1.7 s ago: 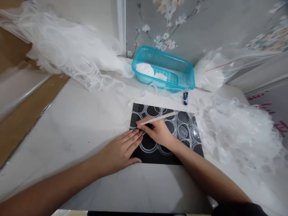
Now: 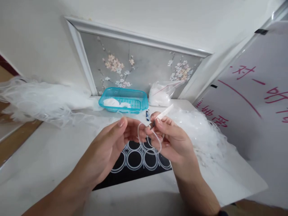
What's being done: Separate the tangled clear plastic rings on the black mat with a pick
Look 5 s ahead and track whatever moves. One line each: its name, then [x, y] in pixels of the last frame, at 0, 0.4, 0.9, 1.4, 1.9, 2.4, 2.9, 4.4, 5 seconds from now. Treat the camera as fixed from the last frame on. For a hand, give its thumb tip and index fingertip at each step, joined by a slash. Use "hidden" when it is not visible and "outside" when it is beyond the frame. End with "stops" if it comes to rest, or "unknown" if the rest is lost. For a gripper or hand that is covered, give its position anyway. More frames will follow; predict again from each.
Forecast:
white-handled pick: [162, 115] [175, 116] [176, 120] [168, 122] [159, 127] [156, 133] [157, 133] [158, 134] [162, 122]
clear plastic ring: [149, 139] [138, 148] [130, 148] [106, 149] [113, 154] [120, 155] [122, 155] [130, 157] [150, 138]
left hand: [124, 115]/[143, 129] [109, 124]/[122, 132] [103, 130]/[101, 125] [106, 136]/[105, 135] [100, 148]/[102, 144] [115, 146]/[113, 148] [120, 147]/[120, 147] [128, 148]/[128, 148] [126, 154]/[129, 151]
right hand: [157, 119]/[153, 121] [163, 120]/[161, 121] [166, 127]/[163, 126] [152, 131]/[148, 133] [141, 141]/[139, 139] [140, 151]/[137, 151] [140, 155]/[134, 152] [148, 150]/[142, 150] [148, 128]/[141, 131]

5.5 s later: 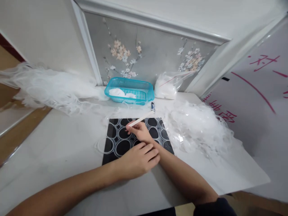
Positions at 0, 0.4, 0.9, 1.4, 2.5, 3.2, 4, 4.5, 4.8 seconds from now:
white-handled pick: [140, 119] [136, 127] [138, 128] [138, 127] [143, 130] [141, 148] [159, 124] [153, 126] [154, 126]
sheet of joined clear plastic rings: [130, 137] [130, 137] [130, 137] [130, 137] [130, 137] [130, 137] [138, 136] stops
left hand: [153, 159]/[161, 158] [133, 162]/[134, 151] [134, 164]/[134, 151] [135, 165]/[134, 150] [135, 165]/[135, 150] [134, 160]/[134, 151] [128, 147]/[129, 143] [120, 138]/[113, 144] [119, 142]/[117, 141]
right hand: [125, 126]/[126, 128] [124, 136]/[124, 137] [126, 137]/[124, 140] [126, 137]/[125, 139] [129, 137]/[126, 138] [129, 143]/[124, 142] [148, 126]/[147, 128] [143, 128]/[142, 130] [142, 129]/[141, 131]

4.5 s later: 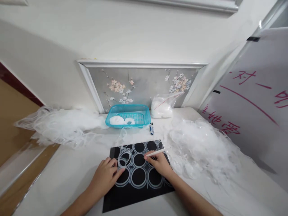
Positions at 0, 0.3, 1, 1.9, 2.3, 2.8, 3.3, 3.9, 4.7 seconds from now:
clear plastic scrap strip: [125, 152] [125, 152] [123, 152] [124, 147] [121, 147] [118, 148] [117, 148] [115, 150] [124, 155]
left hand: [124, 169]/[118, 177] [123, 174]/[121, 172] [110, 167]/[111, 171] [129, 158]/[127, 162] [128, 166]/[126, 168] [124, 164]/[123, 162] [121, 161]/[118, 168] [113, 148]/[112, 155] [134, 183]/[131, 188]

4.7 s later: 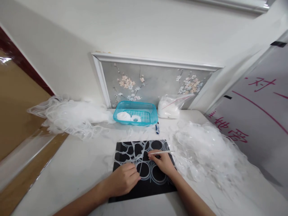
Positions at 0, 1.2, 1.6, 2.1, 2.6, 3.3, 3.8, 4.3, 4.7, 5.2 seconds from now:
left hand: [139, 177]/[135, 182] [121, 147]/[121, 151] [121, 147]/[120, 151] [124, 148]/[122, 153] [126, 148]/[124, 154] [127, 149]/[125, 154] [127, 150]/[125, 154] stops

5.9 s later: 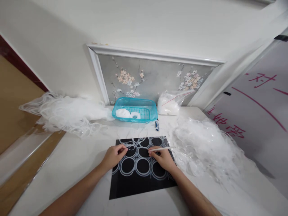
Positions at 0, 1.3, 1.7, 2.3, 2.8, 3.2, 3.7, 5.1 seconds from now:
white-handled pick: [162, 149] [164, 152] [164, 152] [163, 151] [161, 150] [159, 161] [144, 158] [164, 138]
clear plastic scrap strip: [134, 142] [131, 146] [131, 146] [131, 146] [131, 146] [131, 146] [131, 146] [138, 137]
right hand: [149, 151]/[148, 151] [150, 156]/[149, 155] [151, 157]/[149, 156] unknown

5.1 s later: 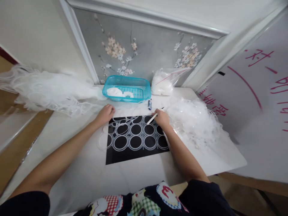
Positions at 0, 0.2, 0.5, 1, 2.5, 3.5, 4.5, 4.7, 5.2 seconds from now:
white-handled pick: [154, 117] [156, 119] [159, 109] [153, 113] [142, 138] [154, 125] [153, 124] [153, 125] [155, 123]
sheet of joined clear plastic rings: [136, 136] [136, 136] [136, 136] [136, 136] [136, 136] [138, 129] [141, 127] stops
clear plastic scrap strip: [129, 116] [128, 114] [125, 98] [124, 109] stops
clear plastic ring: hidden hidden hidden hidden hidden hidden [115, 118] [123, 118] [133, 123]
left hand: [115, 110]/[114, 111] [108, 107]/[106, 109] [97, 89]/[94, 92] [127, 126]/[127, 120] [135, 152]/[134, 135] [137, 128]/[134, 129] [116, 111]/[114, 114] [115, 108]/[115, 116] [115, 112]/[120, 117]
right hand: [153, 114]/[154, 115] [157, 115]/[156, 116] [159, 104]/[160, 107] [146, 112]/[140, 115] [137, 127]/[134, 128] [145, 128]/[144, 130] stops

